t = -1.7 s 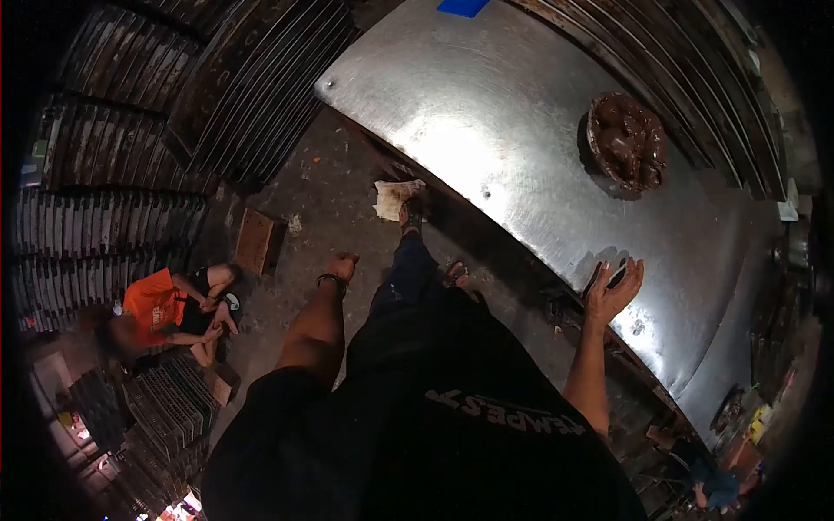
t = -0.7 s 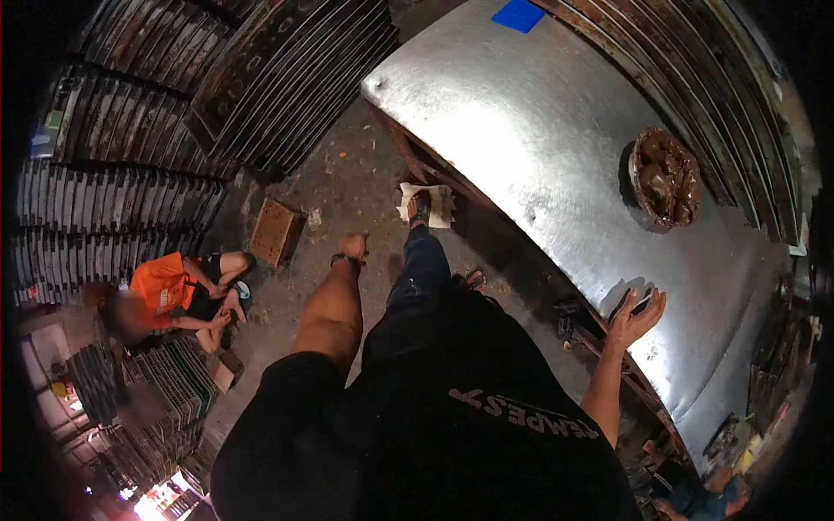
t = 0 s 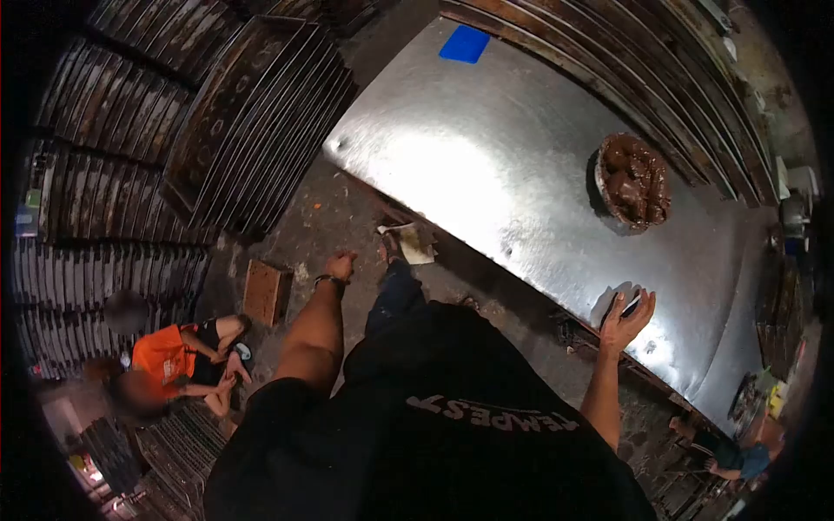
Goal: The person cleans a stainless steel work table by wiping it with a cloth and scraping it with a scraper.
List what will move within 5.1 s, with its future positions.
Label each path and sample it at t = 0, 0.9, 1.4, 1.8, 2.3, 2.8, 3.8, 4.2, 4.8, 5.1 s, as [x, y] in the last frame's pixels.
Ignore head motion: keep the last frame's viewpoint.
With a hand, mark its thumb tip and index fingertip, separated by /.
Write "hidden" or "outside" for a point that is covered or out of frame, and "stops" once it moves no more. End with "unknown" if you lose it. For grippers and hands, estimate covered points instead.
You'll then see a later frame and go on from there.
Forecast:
left hand: [353, 253]/[352, 257] [506, 306]/[507, 303] [550, 247]/[554, 250] [635, 291]/[636, 293] [712, 340]/[704, 357] [734, 351]/[721, 362] [738, 363]/[755, 318] [729, 367]/[746, 325] stops
right hand: [623, 294]/[651, 291] [656, 314]/[677, 317] [623, 287]/[645, 287] [747, 359]/[751, 316] [732, 372]/[734, 347] [726, 370]/[736, 367] [720, 356]/[731, 345] [717, 359]/[724, 352] [712, 359]/[713, 341] [725, 366]/[721, 355]

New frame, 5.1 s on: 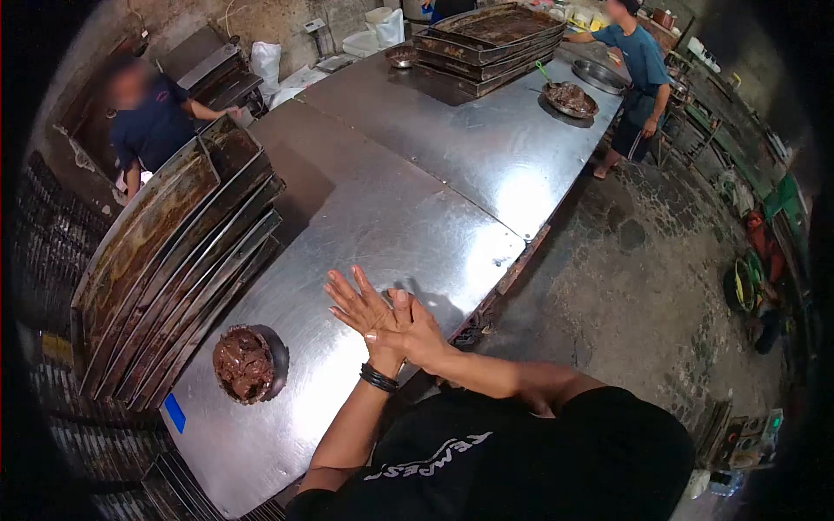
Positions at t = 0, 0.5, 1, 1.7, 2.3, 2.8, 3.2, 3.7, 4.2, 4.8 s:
right hand: [372, 331]/[391, 296] [392, 321]/[406, 287] [394, 315]/[410, 278] [392, 326]/[407, 292] [396, 328]/[400, 299] [312, 379]/[320, 344] [299, 392]/[321, 356] [407, 367]/[425, 329] [583, 317]/[581, 287] [559, 314]/[556, 290]

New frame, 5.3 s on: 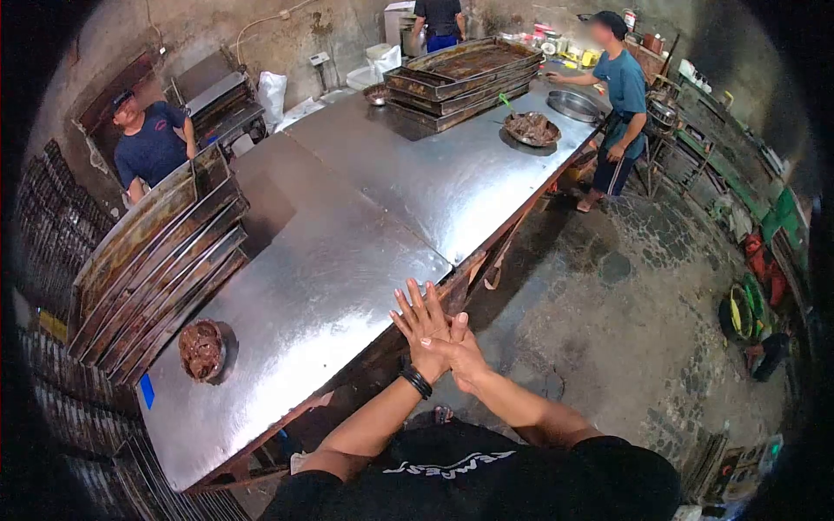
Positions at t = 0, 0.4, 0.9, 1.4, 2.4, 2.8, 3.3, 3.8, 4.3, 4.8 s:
left hand: [467, 316]/[427, 284] [480, 317]/[443, 280] [482, 307]/[441, 269] [480, 307]/[439, 272] [495, 307]/[458, 270] unknown
right hand: [427, 341]/[434, 315] [440, 336]/[452, 312] [441, 328]/[452, 305] [442, 328]/[451, 307] [451, 330]/[459, 306] [456, 328]/[462, 307] [456, 329]/[462, 303] [455, 335]/[463, 314] [441, 332]/[446, 312] [438, 333]/[444, 311]

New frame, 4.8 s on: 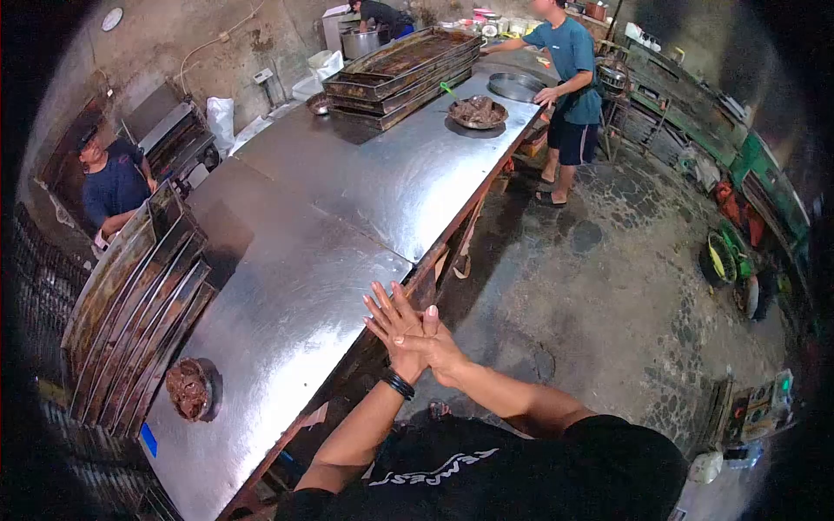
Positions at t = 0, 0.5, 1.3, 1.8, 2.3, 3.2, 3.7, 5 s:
right hand: [399, 337]/[406, 312] [396, 345]/[400, 323] [407, 359]/[408, 344] [394, 347]/[397, 325] [386, 337]/[395, 314] [385, 348]/[401, 326] [511, 370]/[524, 346] [234, 457]/[231, 437]

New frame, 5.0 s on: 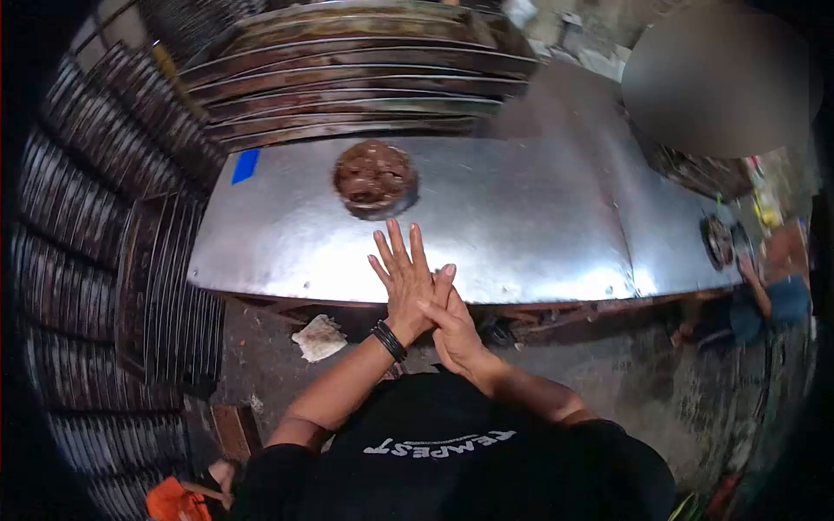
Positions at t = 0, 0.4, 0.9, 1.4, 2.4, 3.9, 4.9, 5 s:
blue plastic scraper: [245, 165] [245, 165] [245, 165] [245, 165] [245, 165] [239, 164] [237, 200] [240, 199]
left hand: [455, 269]/[414, 225] [458, 245]/[419, 205] [519, 221]/[486, 189] [525, 201]/[486, 171] [521, 205]/[483, 179] [231, 251]/[214, 243] [217, 263]/[211, 244] [216, 264]/[210, 244]
right hand: [426, 298]/[426, 271] [446, 253]/[426, 247] [531, 213]/[496, 218] [545, 194]/[496, 211] [543, 195]/[490, 221] [245, 181]/[253, 154] [231, 212]/[254, 183] [233, 211]/[254, 186]

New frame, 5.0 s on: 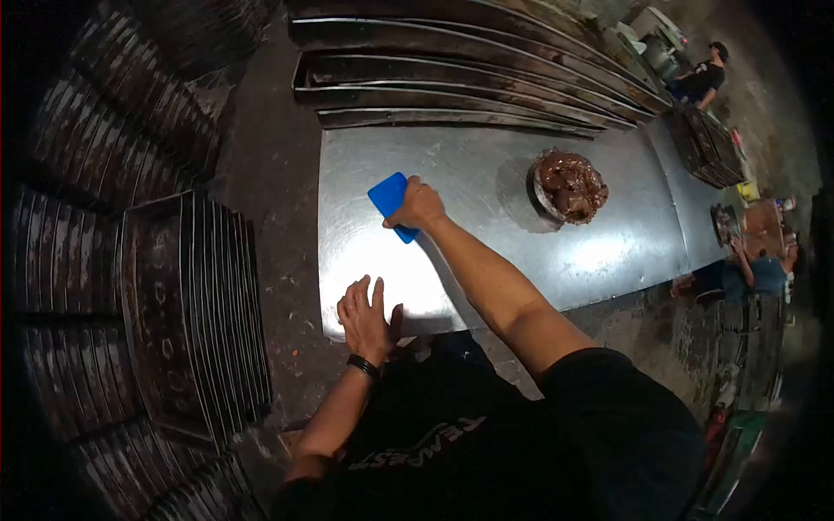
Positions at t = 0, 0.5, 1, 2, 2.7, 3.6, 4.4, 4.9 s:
blue plastic scraper: [395, 206] [458, 157] [491, 154] [327, 242] [595, 288] [633, 280] [657, 262] [644, 265]
left hand: [398, 308]/[380, 282] [395, 306]/[377, 280] [395, 308]/[374, 281] [307, 348]/[289, 333] [316, 320]/[304, 305] [471, 316]/[449, 301] [500, 284]/[483, 276] [502, 282]/[484, 276]
right hand: [388, 224]/[412, 187] [457, 156]/[465, 126] [484, 146]/[501, 128] [339, 245]/[335, 218] [592, 285]/[614, 271] [631, 280]/[645, 268] [658, 262]/[660, 250] [643, 267]/[645, 252]

